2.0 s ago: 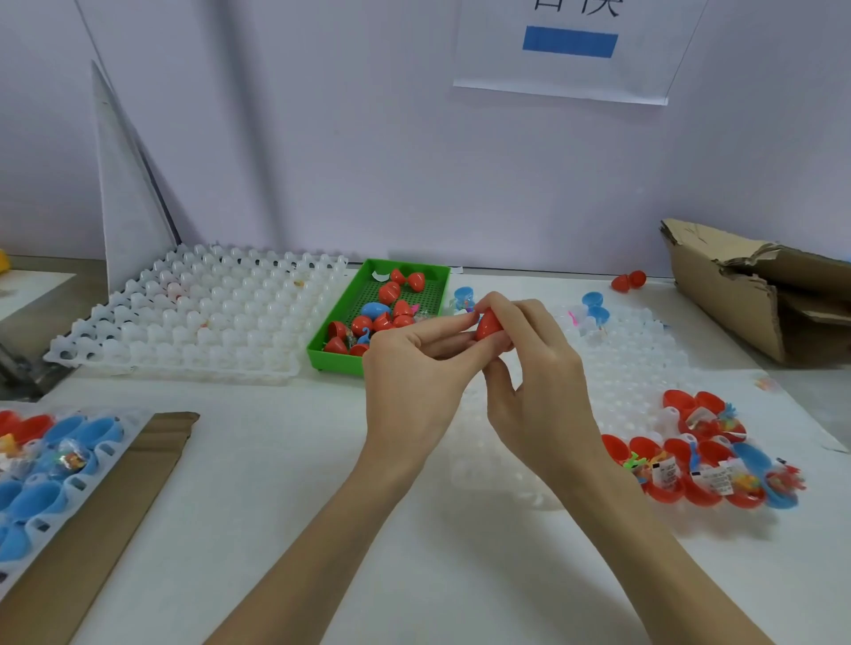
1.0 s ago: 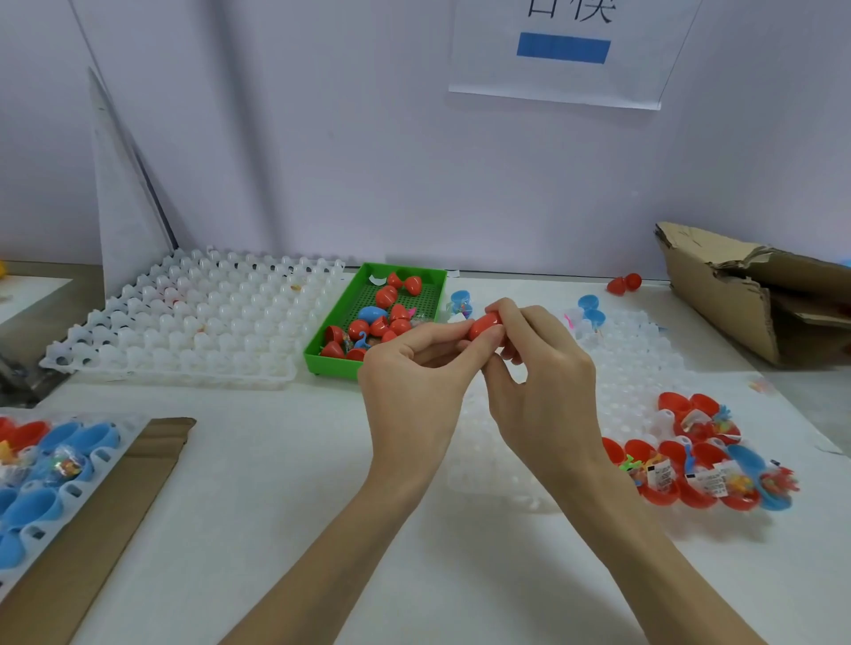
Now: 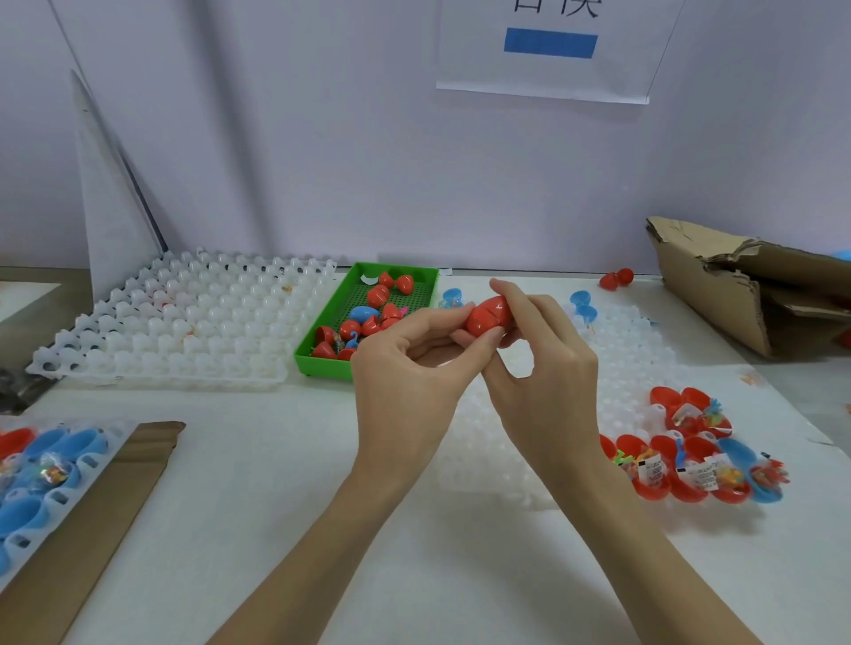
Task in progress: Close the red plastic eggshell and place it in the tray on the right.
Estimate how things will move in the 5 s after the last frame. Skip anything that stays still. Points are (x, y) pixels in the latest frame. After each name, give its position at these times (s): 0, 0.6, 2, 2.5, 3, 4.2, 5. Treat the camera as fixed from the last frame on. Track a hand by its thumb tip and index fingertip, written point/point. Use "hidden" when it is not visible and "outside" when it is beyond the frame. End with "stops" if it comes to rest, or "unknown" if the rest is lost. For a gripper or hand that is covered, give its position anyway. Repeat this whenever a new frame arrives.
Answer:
red plastic eggshell: (489, 317) (482, 322) (476, 298) (477, 303) (484, 319) (467, 314) (484, 323)
left hand: (493, 338)/(476, 307) (487, 341)/(473, 315) (473, 321)/(461, 280) (474, 311)/(463, 292) (491, 322)/(477, 307) (450, 301)/(477, 318) (466, 321)/(482, 332)
right hand: (476, 334)/(505, 285) (472, 342)/(504, 281) (499, 306)/(494, 274) (493, 323)/(493, 270) (488, 328)/(495, 295) (453, 331)/(481, 293) (472, 339)/(484, 304)

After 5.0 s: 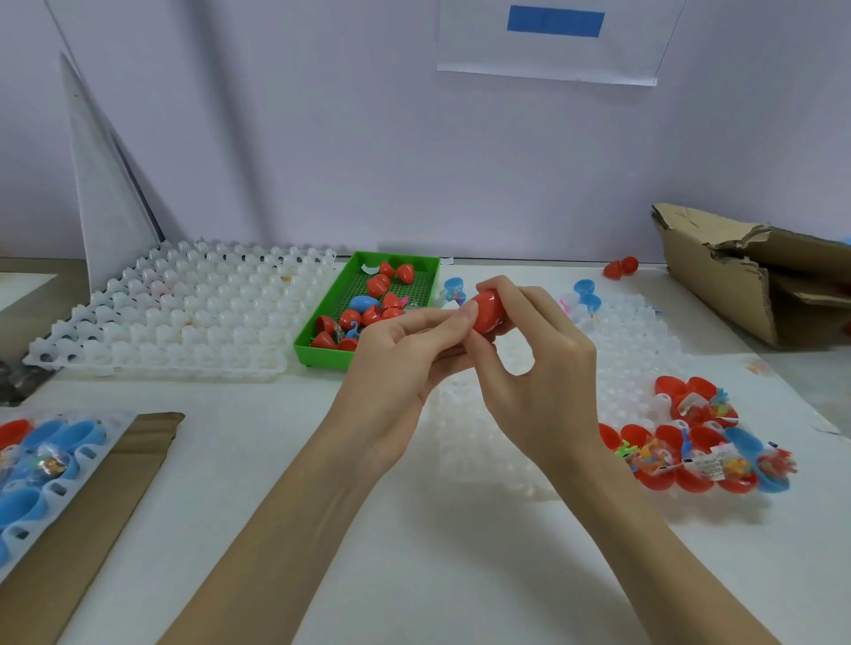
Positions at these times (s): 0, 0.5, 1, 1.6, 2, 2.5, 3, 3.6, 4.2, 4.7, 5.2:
red plastic eggshell: (487, 311) (486, 310) (482, 312) (476, 312) (467, 318) (468, 334) (478, 322) (474, 330) (698, 182) hidden hidden
left hand: (469, 309)/(485, 320) (466, 306)/(487, 319) (464, 305)/(468, 303) (460, 304)/(481, 316) (441, 290)/(480, 322) (473, 324)/(468, 346) (464, 308)/(490, 328) (471, 313)/(497, 329) (421, 293)/(459, 346) (435, 300)/(468, 351) (450, 309)/(473, 355)
right hand: (475, 328)/(487, 292) (472, 322)/(486, 291) (464, 322)/(482, 290) (460, 332)/(482, 275) (450, 335)/(476, 312) (462, 352)/(483, 348) (458, 339)/(469, 312) (466, 349)/(466, 305) (707, 171)/(674, 177) (623, 323)/(611, 321) (589, 414)/(590, 411)

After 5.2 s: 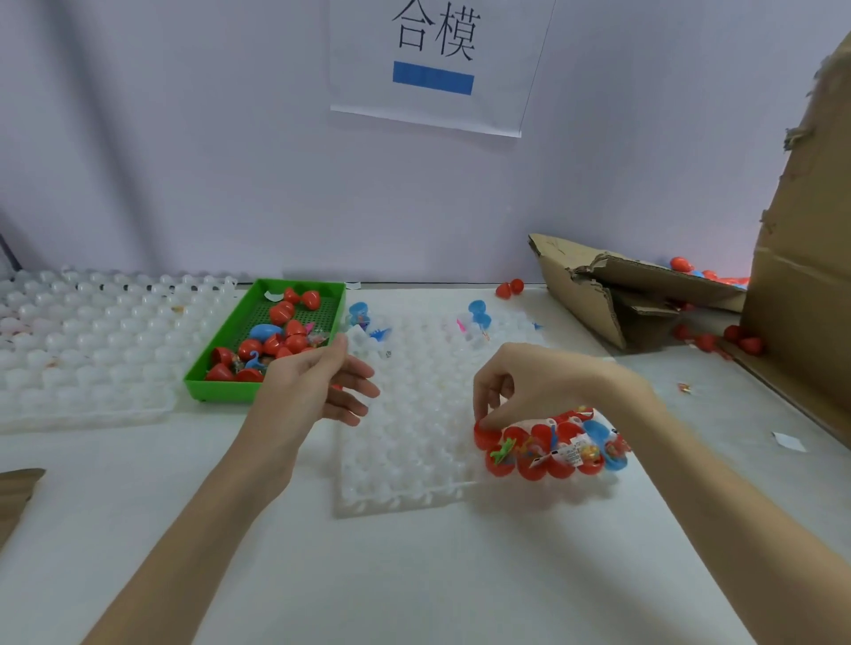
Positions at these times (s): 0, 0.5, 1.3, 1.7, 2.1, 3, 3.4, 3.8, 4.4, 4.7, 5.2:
red eggshell with green toy: (495, 448) (406, 380) (376, 360) (369, 355) (365, 355) (357, 342) (362, 339) (355, 332) (379, 345) stops
left hand: (344, 335)/(369, 376) (412, 397)/(393, 378) (360, 367)/(386, 350) (371, 358)/(361, 351) (361, 349)/(365, 340) (356, 343)/(361, 331) (370, 351)/(352, 330) (365, 345)/(348, 333) (390, 357)/(374, 350) (394, 358)/(366, 335) (375, 341)/(383, 334)
right hand: (476, 421)/(477, 418) (418, 369)/(429, 373) (388, 358)/(387, 341) (389, 348)/(383, 333) (382, 347)/(379, 332) (384, 338)/(379, 323) (388, 339)/(379, 317) (381, 349)/(372, 305) (382, 356)/(387, 329) (375, 361)/(379, 329) (371, 352)/(387, 312)

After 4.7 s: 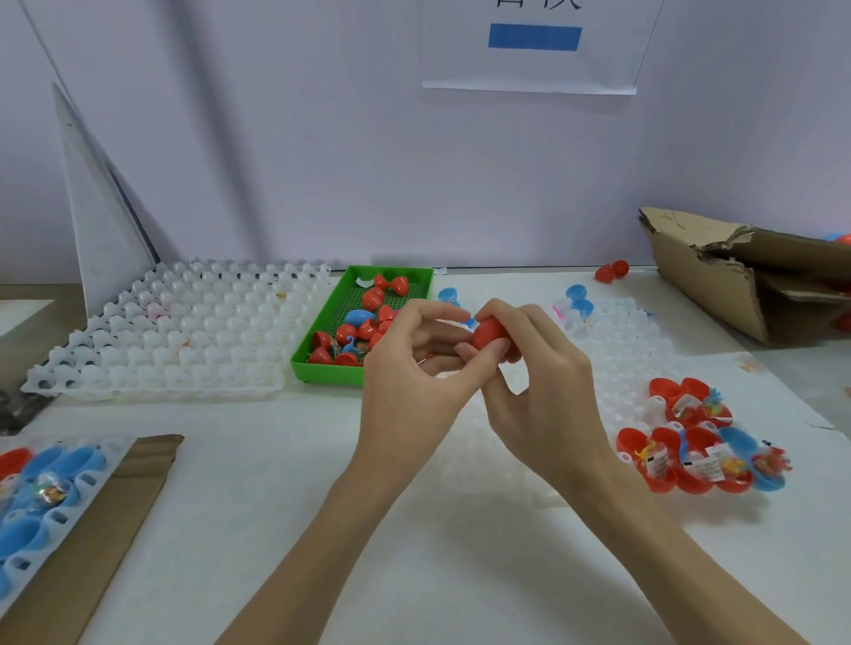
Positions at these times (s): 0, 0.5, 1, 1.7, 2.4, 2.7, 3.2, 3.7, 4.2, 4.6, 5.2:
red eggshell with yellow toy: (648, 459) (648, 459) (648, 459) (648, 459) (648, 459) (648, 459) (620, 397) (470, 346) (456, 330) (469, 325) (449, 326)
left hand: (500, 347)/(469, 321) (483, 329)/(486, 321) (479, 335)/(486, 332) (472, 328)/(490, 342) (415, 304)/(436, 323) (424, 305)/(452, 343) (515, 372)/(504, 353) (472, 353)/(459, 334) (453, 343)/(453, 322) (450, 334)/(461, 317) (445, 325)/(430, 301)
right hand: (475, 349)/(481, 315) (474, 340)/(491, 297) (475, 348)/(480, 314) (471, 351)/(480, 316) (648, 245)/(634, 260) (623, 410)/(616, 410) (603, 373)/(604, 373) (493, 324)/(500, 334) (474, 329)/(467, 313) (478, 324)/(471, 306) (466, 329)/(460, 308)

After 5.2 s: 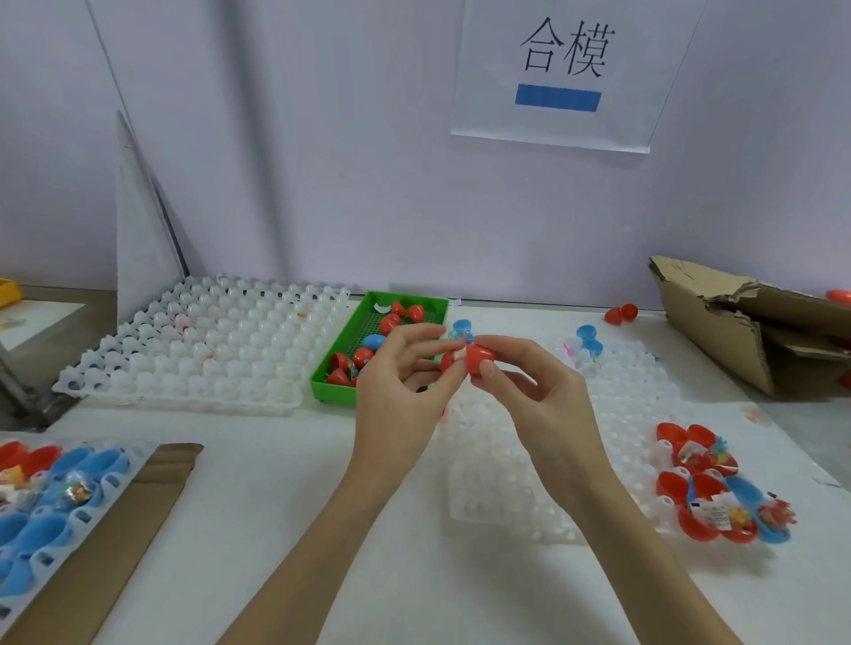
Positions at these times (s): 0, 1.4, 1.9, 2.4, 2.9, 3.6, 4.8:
red eggshell with yellow toy: (469, 359) (478, 359) (476, 358) (472, 360) (473, 357) (489, 362) (488, 359)
left hand: (464, 357)/(451, 333) (476, 373)/(469, 350) (478, 373)/(464, 351) (458, 365)/(461, 352) (465, 368)/(467, 338) (486, 366)/(482, 344) (490, 376)/(477, 358)
right hand: (484, 362)/(479, 342) (493, 355)/(487, 333) (494, 355)/(486, 337) (486, 365)/(478, 344) (485, 361)/(482, 344) (468, 384)/(485, 338) (471, 375)/(484, 339)

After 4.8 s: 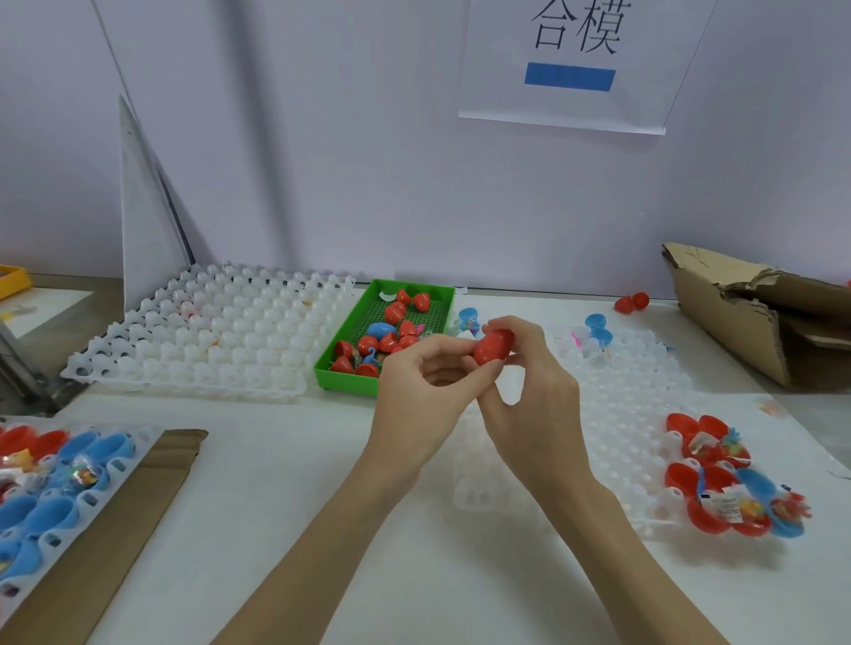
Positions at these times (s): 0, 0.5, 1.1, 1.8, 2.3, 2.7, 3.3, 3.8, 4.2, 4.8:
red eggshell with toy and paper slip: (691, 436) (691, 436) (691, 436) (691, 436) (691, 436) (691, 436) (691, 436) (691, 436) (675, 411) (503, 382)
left hand: (495, 365)/(482, 346) (493, 372)/(488, 353) (498, 369)/(491, 343) (499, 363)/(489, 337) (507, 359)/(484, 341) (493, 361)/(469, 357) (411, 317)/(452, 357) (426, 326)/(463, 373) (485, 364)/(486, 378) (485, 389)/(487, 380)
right hand: (476, 364)/(490, 326) (467, 368)/(477, 351) (477, 359)/(489, 341) (483, 356)/(493, 339) (471, 358)/(489, 334) (464, 368)/(468, 344) (655, 266)/(640, 271) (684, 406)/(669, 401) (667, 386)/(663, 382) (522, 372)/(523, 379)

